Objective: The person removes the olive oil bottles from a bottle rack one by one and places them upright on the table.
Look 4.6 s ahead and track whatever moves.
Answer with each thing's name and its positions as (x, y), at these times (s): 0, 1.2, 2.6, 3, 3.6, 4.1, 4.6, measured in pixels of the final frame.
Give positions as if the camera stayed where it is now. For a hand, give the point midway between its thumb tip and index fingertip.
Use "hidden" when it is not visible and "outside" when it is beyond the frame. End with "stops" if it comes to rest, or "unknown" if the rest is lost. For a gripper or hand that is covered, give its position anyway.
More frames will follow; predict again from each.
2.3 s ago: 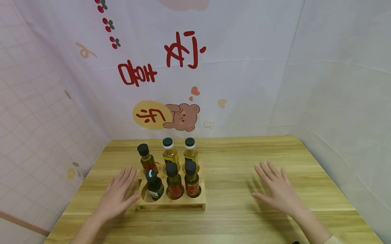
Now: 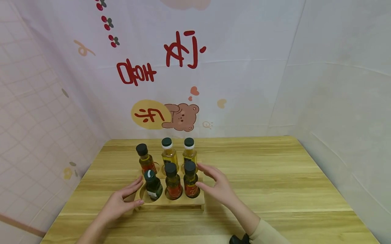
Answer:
round oil bottle with red label and black cap: (191, 180) (191, 180) (223, 168) (249, 162) (278, 157) (284, 157) (283, 158)
right hand: (197, 175) (190, 172) (226, 157) (254, 151) (285, 145) (291, 144) (290, 144)

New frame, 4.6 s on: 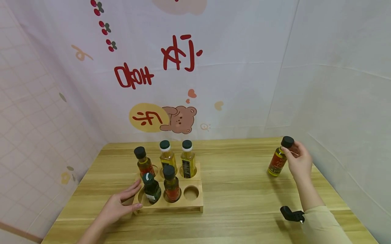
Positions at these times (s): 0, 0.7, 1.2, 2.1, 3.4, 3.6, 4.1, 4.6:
right hand: (287, 145) (287, 146) (293, 150) (287, 165) (222, 174) (213, 175) (195, 177) (182, 177)

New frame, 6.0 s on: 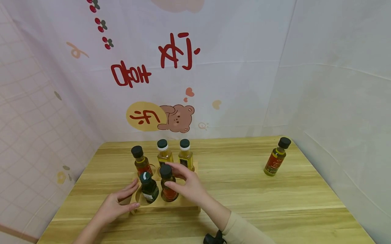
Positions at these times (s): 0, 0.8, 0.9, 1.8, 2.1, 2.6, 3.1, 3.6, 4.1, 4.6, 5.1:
round oil bottle with red label and black cap: (168, 184) (167, 185) (168, 184) (176, 175) (186, 174) (216, 173) (249, 172) (275, 171) (285, 171) stops
right hand: (165, 174) (162, 174) (163, 175) (175, 162) (185, 160) (219, 158) (257, 157) (285, 157) (297, 157) stops

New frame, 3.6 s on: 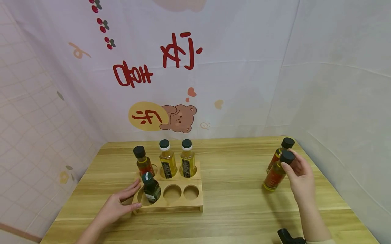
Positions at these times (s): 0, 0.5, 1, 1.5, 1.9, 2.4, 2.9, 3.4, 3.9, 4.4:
round oil bottle with red label and black cap: (278, 172) (289, 172) stops
right hand: (288, 157) (301, 157) (303, 157) (303, 157) (303, 157) (304, 159) (305, 172) (296, 179) (266, 175) (234, 179)

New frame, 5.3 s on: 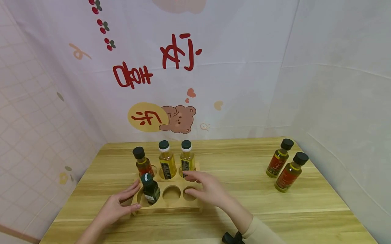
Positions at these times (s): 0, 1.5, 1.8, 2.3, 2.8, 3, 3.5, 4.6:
short dark green oil bottle: (150, 189) (150, 189) (150, 189) (150, 189) (150, 189) (150, 190) (152, 186) (207, 170)
right hand: (184, 183) (148, 180) (145, 179) (143, 180) (142, 181) (142, 181) (146, 176) (207, 160)

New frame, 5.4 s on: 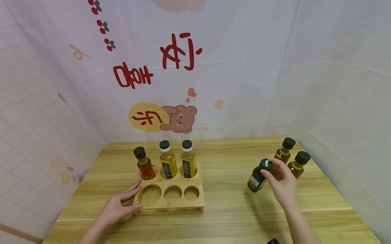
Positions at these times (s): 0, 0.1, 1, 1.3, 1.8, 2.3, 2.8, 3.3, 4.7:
short dark green oil bottle: (259, 176) (265, 178) (297, 190) (298, 191) stops
right hand: (266, 165) (272, 166) (306, 177) (309, 179) (311, 180) (310, 180) (310, 177) (308, 172) (244, 165)

